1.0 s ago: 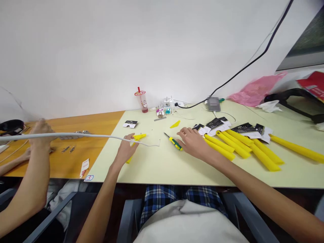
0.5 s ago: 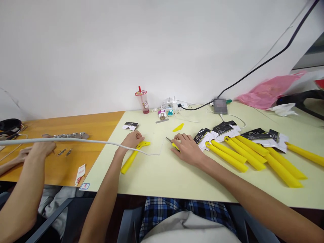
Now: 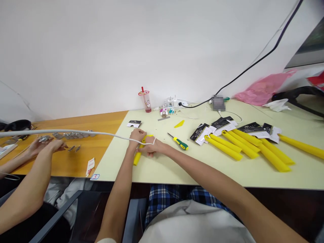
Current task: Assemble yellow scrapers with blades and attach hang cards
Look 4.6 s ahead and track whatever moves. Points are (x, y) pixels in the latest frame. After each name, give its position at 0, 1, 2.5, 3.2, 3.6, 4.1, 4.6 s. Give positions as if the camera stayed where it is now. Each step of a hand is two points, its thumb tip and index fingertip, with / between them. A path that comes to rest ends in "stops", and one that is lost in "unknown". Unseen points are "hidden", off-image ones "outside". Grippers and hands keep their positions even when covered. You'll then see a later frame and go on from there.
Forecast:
yellow T-shaped scraper handle: (140, 151) (154, 144) (212, 102) (202, 112) (202, 118) (203, 117) (207, 113)
small yellow clamp plate: (179, 124) (179, 124) (182, 122) (183, 124) (180, 100) (188, 127) (189, 122)
left hand: (145, 134)/(144, 135) (147, 125)/(146, 127) (183, 117)/(184, 119) (183, 128)/(176, 128) (180, 103)/(176, 105) (188, 126)/(189, 125) (166, 121)/(161, 120)
right hand: (135, 153)/(144, 152) (150, 144)/(158, 146) (198, 113)/(196, 115) (191, 121)/(196, 121) (190, 120)/(193, 121) (189, 121)/(190, 125) (190, 118)/(193, 119)

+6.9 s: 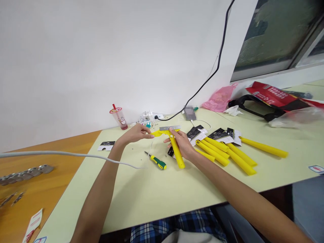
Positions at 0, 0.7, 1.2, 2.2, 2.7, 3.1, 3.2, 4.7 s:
yellow T-shaped scraper handle: (175, 147) (174, 148) (174, 151) (172, 152) (175, 150) (174, 151) (174, 151) (173, 155)
small yellow clamp plate: (157, 134) (162, 125) (167, 130) (164, 135) (168, 135) (167, 136) (167, 136) (164, 140)
metal scraper blade: (170, 128) (166, 131) (165, 134) (162, 133) (167, 132) (166, 134) (166, 134) (164, 138)
left hand: (157, 138)/(152, 139) (156, 126)/(153, 130) (162, 131)/(157, 133) (156, 126)/(159, 127) (146, 133)/(149, 130) (130, 144)/(132, 144) (132, 146)/(132, 146) (161, 144)/(159, 140)
right hand: (167, 127)/(169, 132) (165, 130)/(167, 134) (163, 135)/(164, 135) (161, 137)/(160, 136) (164, 136)/(165, 135) (164, 138)/(165, 137) (164, 138)/(165, 137) (160, 142)/(160, 141)

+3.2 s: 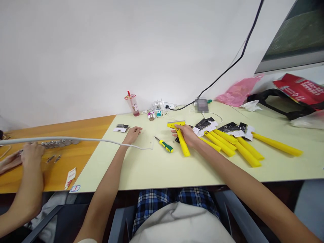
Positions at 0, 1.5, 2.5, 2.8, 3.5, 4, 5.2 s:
left hand: (143, 130)/(143, 130) (170, 130)/(168, 127) (153, 143)/(149, 142) (152, 136)/(147, 139) (179, 125)/(173, 126) (178, 126)/(173, 123) (175, 125)/(174, 115)
right hand: (173, 125)/(174, 125) (169, 129)/(169, 128) (171, 127)/(171, 126) (172, 125)/(171, 124) (167, 129)/(169, 127) (167, 129)/(168, 127) (175, 123)/(171, 118)

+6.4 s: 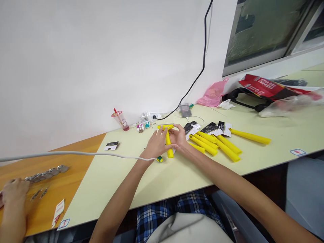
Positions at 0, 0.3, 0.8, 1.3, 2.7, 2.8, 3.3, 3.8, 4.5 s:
yellow T-shaped scraper handle: (168, 140) (168, 140) (169, 138) (168, 138) (142, 136) (143, 139) (148, 153) (147, 156) (147, 158)
small yellow clamp plate: (166, 127) (167, 127) (168, 126) (167, 125) (144, 120) (145, 125) (154, 140) (153, 141) (157, 141)
metal scraper blade: (166, 124) (167, 124) (168, 123) (168, 122) (143, 117) (145, 122) (155, 137) (156, 138) (158, 139)
left hand: (177, 145)/(168, 129) (174, 139)/(169, 129) (172, 138)/(170, 128) (170, 137)/(170, 126) (142, 130)/(139, 122) (143, 134)/(141, 126) (152, 146)/(154, 138) (153, 148)/(155, 139) (153, 149)/(157, 140)
right hand: (172, 124)/(169, 127) (174, 120)/(168, 125) (175, 119)/(169, 125) (177, 119)/(169, 125) (167, 124)/(169, 126) (167, 124)/(168, 126) (158, 134)/(159, 133) (153, 140)/(154, 141) (153, 140)/(159, 137)

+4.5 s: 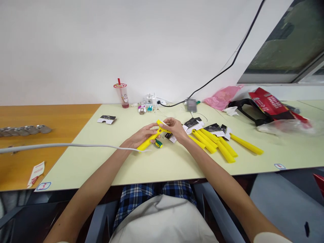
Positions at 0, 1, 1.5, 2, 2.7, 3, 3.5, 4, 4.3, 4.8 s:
yellow T-shaped scraper handle: (149, 140) (143, 127) (147, 130) (149, 134) stops
small yellow clamp plate: (163, 126) (149, 112) (156, 117) (157, 119) (158, 121) stops
metal scraper blade: (165, 124) (149, 108) (156, 114) (158, 116) (160, 118) (160, 118) (164, 121) stops
left hand: (159, 132)/(162, 125) (146, 120)/(145, 110) (151, 124)/(152, 115) (154, 128)/(156, 118) (155, 130)/(157, 120) stops
right hand: (159, 124)/(164, 122) (162, 135)/(163, 136) (167, 117)/(167, 117) (162, 123)/(164, 122) (162, 126)/(165, 124) stops

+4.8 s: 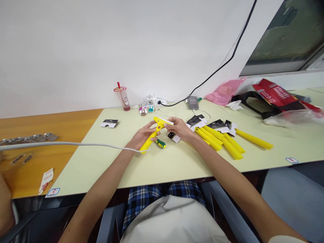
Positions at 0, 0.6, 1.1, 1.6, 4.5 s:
left hand: (157, 130)/(160, 121) (156, 129)/(159, 120) (154, 127)/(156, 118) (155, 128)/(157, 119) (139, 120)/(136, 111)
right hand: (163, 128)/(167, 124) (163, 127)/(166, 121) (168, 117)/(166, 119) (167, 117)/(164, 118) (152, 113)/(156, 110)

